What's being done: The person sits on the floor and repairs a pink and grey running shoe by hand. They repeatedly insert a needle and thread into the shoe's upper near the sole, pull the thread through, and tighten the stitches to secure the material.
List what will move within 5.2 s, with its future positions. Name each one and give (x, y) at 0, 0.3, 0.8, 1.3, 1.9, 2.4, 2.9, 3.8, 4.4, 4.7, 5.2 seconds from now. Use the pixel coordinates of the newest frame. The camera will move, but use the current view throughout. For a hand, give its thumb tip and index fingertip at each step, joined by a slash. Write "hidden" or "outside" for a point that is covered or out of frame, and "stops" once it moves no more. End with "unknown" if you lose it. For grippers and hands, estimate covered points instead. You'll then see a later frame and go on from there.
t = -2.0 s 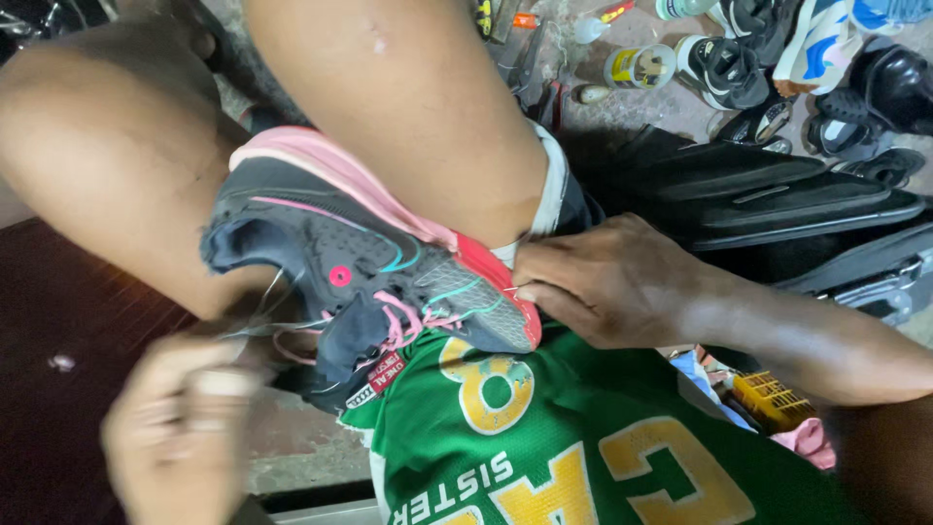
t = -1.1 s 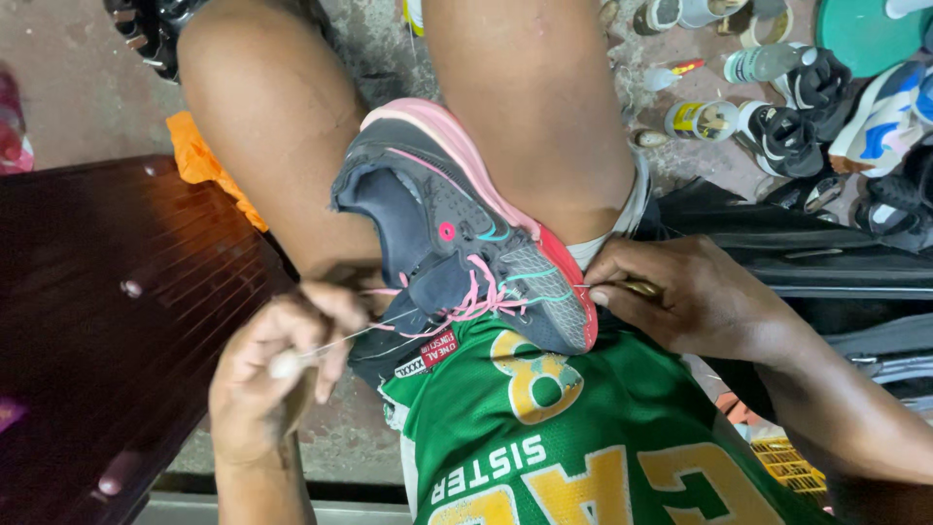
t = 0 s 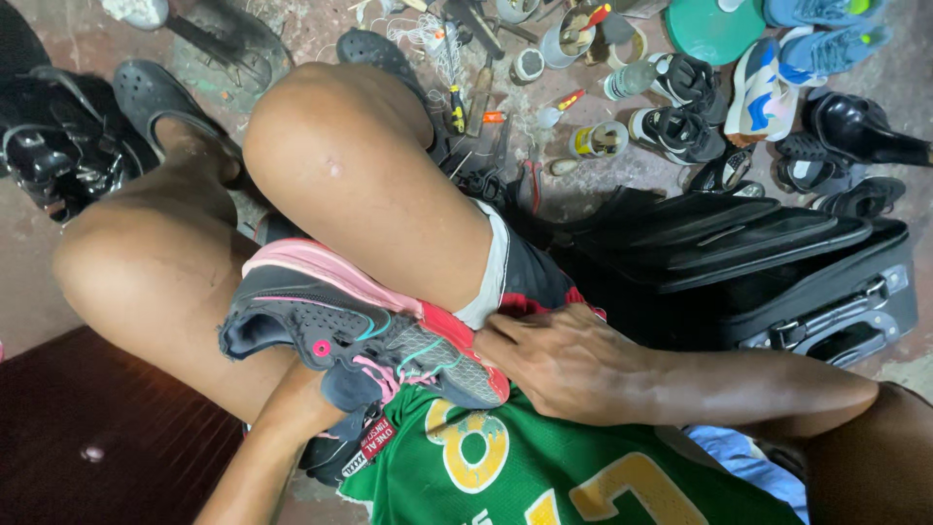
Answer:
pink and grey running shoe: (357, 328) (358, 330) (355, 333) (348, 328) (344, 328) (343, 330) (335, 335) (359, 322) (377, 321) (364, 326) (368, 332)
brass-handled stitching awl: hidden hidden hidden hidden hidden (575, 323) (552, 332) (515, 346) (521, 328) stops
white stitching thread: hidden hidden hidden (490, 320) (489, 323) (500, 362) (550, 225) (487, 347) (482, 338) (483, 336) (490, 345)
left hand: (381, 376)/(382, 338) (387, 373)/(388, 334) (384, 386)/(382, 336) (346, 378)/(342, 342) (458, 349)/(461, 331) (502, 373)/(476, 286) (520, 394)/(430, 278) (368, 391)/(362, 374) (296, 399)/(303, 393) (324, 403)/(317, 386) (325, 408)/(313, 393)
right hand: (521, 373)/(492, 350) (506, 368)/(488, 349) (505, 361)/(482, 331) (524, 309)/(572, 292) (509, 371)/(528, 341) (539, 349)/(541, 343) (656, 138)/(661, 100) (472, 394)/(468, 315) (487, 368)/(478, 301) (481, 367)/(474, 305) (485, 376)/(479, 310)

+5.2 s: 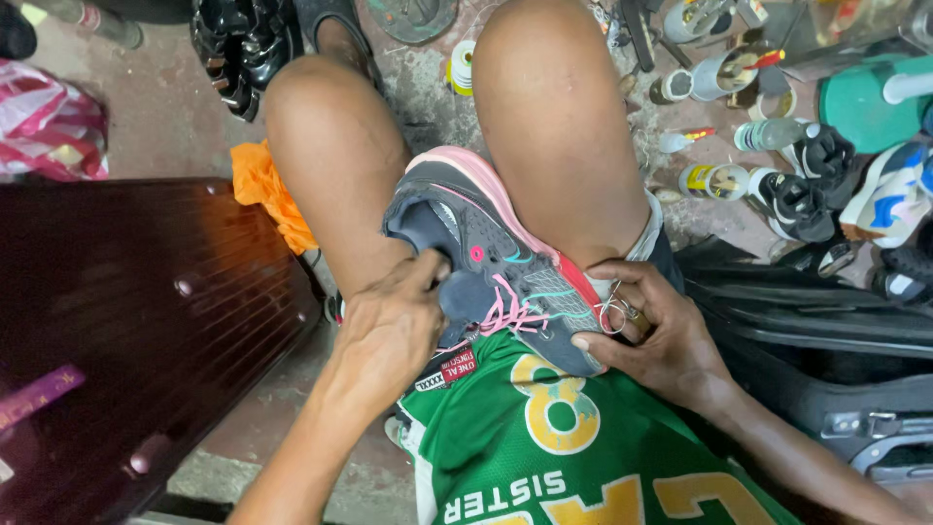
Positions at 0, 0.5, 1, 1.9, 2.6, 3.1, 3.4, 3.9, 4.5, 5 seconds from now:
pink and grey running shoe: (496, 258) (495, 256) (503, 271) (491, 246) (489, 249) (486, 233) (477, 242) (473, 262) stops
brass-handled stitching awl: (631, 312) (632, 322) (641, 326) hidden (686, 265) (576, 214) (606, 219) (616, 269) (628, 325) (619, 312)
white stitching thread: (612, 311) (447, 351) (428, 290) (374, 263) (372, 279) (373, 275) (370, 267) (406, 271) (394, 284) (395, 280)
left hand: (442, 309)/(436, 291) (431, 311)/(385, 340) (361, 323)/(372, 298) (485, 299)/(484, 274) (464, 329)/(460, 297) (486, 306)/(490, 276) (485, 300)/(483, 273) (517, 349)/(476, 348) (523, 328)/(518, 323) (532, 326)/(517, 327)
right hand: (581, 343)/(597, 279) (579, 351)/(586, 287) (593, 356)/(591, 296) (566, 361)/(594, 268) (673, 270)/(663, 301) (559, 227)/(584, 254) (580, 226)/(596, 257) (699, 262)/(676, 239) (635, 341)/(605, 309) (634, 342)/(604, 293)

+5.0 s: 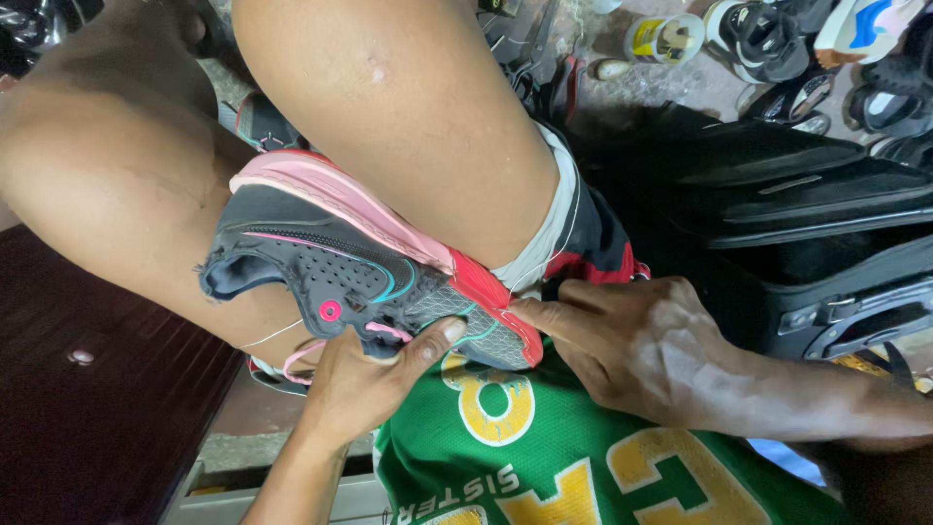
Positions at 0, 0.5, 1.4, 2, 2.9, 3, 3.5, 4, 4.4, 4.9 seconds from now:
pink and grey running shoe: (372, 270) (370, 257) (394, 269) (388, 268) (372, 266) stops
brass-handled stitching awl: (536, 307) (521, 297) (553, 294) (556, 304) hidden hidden hidden hidden hidden hidden
white stitching thread: (274, 334) (276, 327) (323, 332) (314, 372) (235, 344) (239, 339) (231, 337) (245, 339) (247, 335) (521, 302)
left hand: (449, 335)/(438, 330) (456, 323)/(447, 331) (334, 353)/(333, 325) (281, 396)/(268, 377) (409, 329)/(414, 279) (408, 328)/(413, 278) (393, 330)/(402, 283) (408, 330)/(413, 280) (403, 349)/(404, 299) (405, 343)/(401, 289)
right hand: (558, 339)/(511, 297) (554, 348)/(493, 293) (525, 310)/(525, 292) (529, 320)/(531, 300) (545, 328)/(510, 308) (537, 321)/(521, 305) (553, 328)/(525, 303) (535, 320)/(518, 309) (547, 331)/(524, 301) (530, 313)/(612, 288)

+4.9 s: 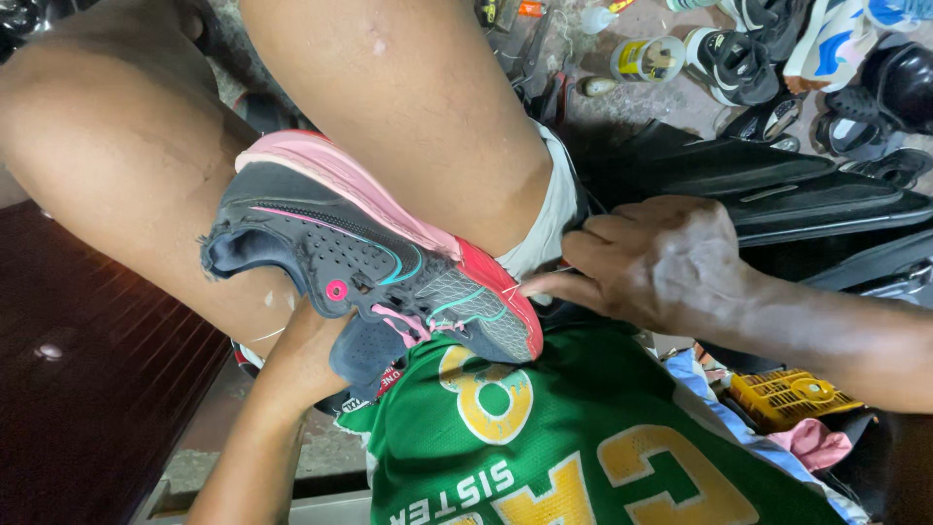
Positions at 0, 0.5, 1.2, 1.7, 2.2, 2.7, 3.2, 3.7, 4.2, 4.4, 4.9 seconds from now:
brass-handled stitching awl: hidden hidden (582, 289) (580, 285) (576, 282) (574, 270) (572, 285) (570, 298) (545, 290) (542, 290) (549, 291)
white stitching thread: (522, 286) (517, 291) (457, 303) (462, 292) (471, 291) (540, 333) (536, 344) (508, 278) (196, 309) (196, 301) (231, 312)
left hand: (401, 333)/(398, 278) (511, 354)/(476, 310) (442, 314)/(444, 231) (443, 303)/(455, 240) (464, 304)/(467, 237) (568, 360)/(488, 219) (558, 353)/(477, 218) (370, 337)/(357, 306) (60, 339)/(47, 397) (56, 313)/(50, 352) (378, 322)/(360, 307)
right hand: (530, 296)/(611, 272) (565, 306)/(636, 274) (567, 308)/(565, 294) (559, 308)/(552, 295) (557, 313)/(551, 304) (561, 267)/(553, 251) (604, 287)/(579, 249) (535, 345)/(520, 260) (488, 335)/(487, 260) (492, 335)/(485, 256) (565, 352)/(542, 222)

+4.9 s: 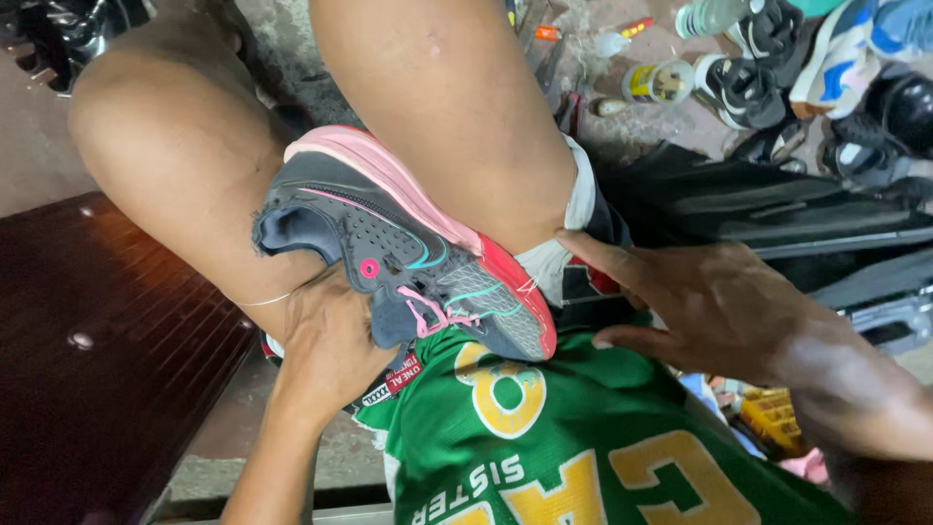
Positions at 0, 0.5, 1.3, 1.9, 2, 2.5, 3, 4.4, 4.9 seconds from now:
pink and grey running shoe: (401, 252) (397, 253) (390, 225) (401, 249) (398, 248) (396, 256) (391, 261) (414, 245) (416, 253)
brass-handled stitching awl: (570, 288) (578, 288) (453, 206) hidden hidden hidden hidden (562, 270) (563, 272)
white stitching thread: (267, 300) (294, 289) (253, 288) (301, 298) (298, 296) (293, 297) (289, 302) (276, 336) (519, 277)
left hand: (403, 316)/(386, 301) (414, 323)/(410, 280) (416, 298)/(409, 265) (467, 319)/(470, 293) (459, 304)/(448, 302) (452, 310)/(433, 327) (446, 316)/(435, 325) (171, 351)/(180, 359) (378, 324)/(379, 302)
right hand: (586, 347)/(566, 220) (556, 299)/(568, 283) (431, 227)/(469, 243) (647, 184)/(622, 175) (592, 257)/(575, 225) (569, 304)/(535, 276) (568, 320)/(520, 271) (537, 276)/(537, 263) (533, 289)/(534, 269)

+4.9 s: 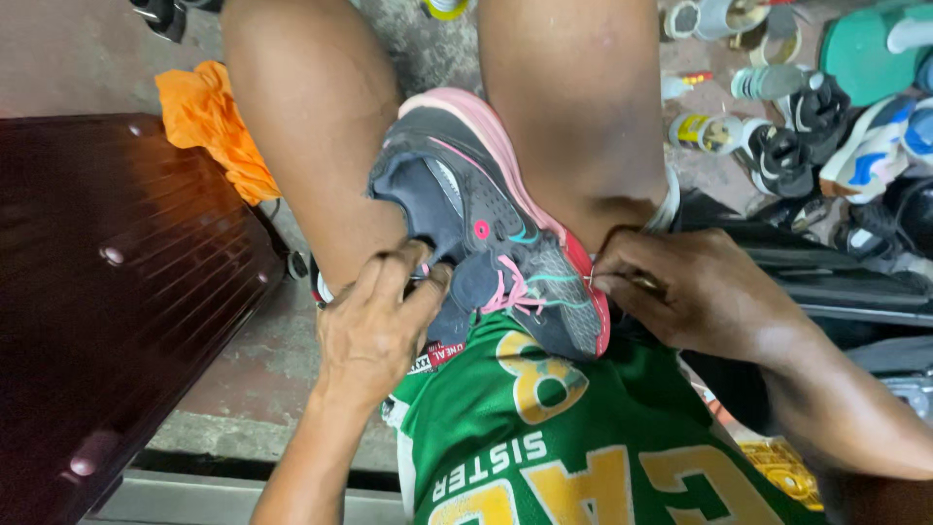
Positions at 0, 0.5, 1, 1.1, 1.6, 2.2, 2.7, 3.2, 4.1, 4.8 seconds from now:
pink and grey running shoe: (493, 233) (495, 229) (490, 231) (489, 231) (482, 226) (473, 228) (475, 233) (487, 224) (498, 225) (487, 228)
brass-handled stitching awl: (636, 280) (640, 282) (644, 284) (649, 285) hidden hidden hidden hidden (677, 287) hidden
white stitching thread: (588, 277) (591, 281) (407, 307) (397, 305) (341, 264) (341, 265) (342, 267) (614, 269) (625, 286) (751, 183)
left hand: (436, 296)/(444, 273) (437, 290)/(447, 258) (391, 328)/(377, 299) (368, 319)/(355, 303) (483, 283)/(481, 253) (479, 296)/(489, 251) (465, 304)/(470, 281) (469, 258)/(466, 235) (559, 296)/(567, 220) (624, 342)/(590, 188)
right hand: (601, 291)/(606, 272) (604, 290)/(610, 276) (612, 294)/(613, 280) (610, 293)/(613, 278) (607, 297)/(603, 284) (595, 299)/(602, 288) (602, 298)/(626, 280) (653, 272)/(737, 268) (650, 309)/(649, 296) (910, 88)/(928, 60)

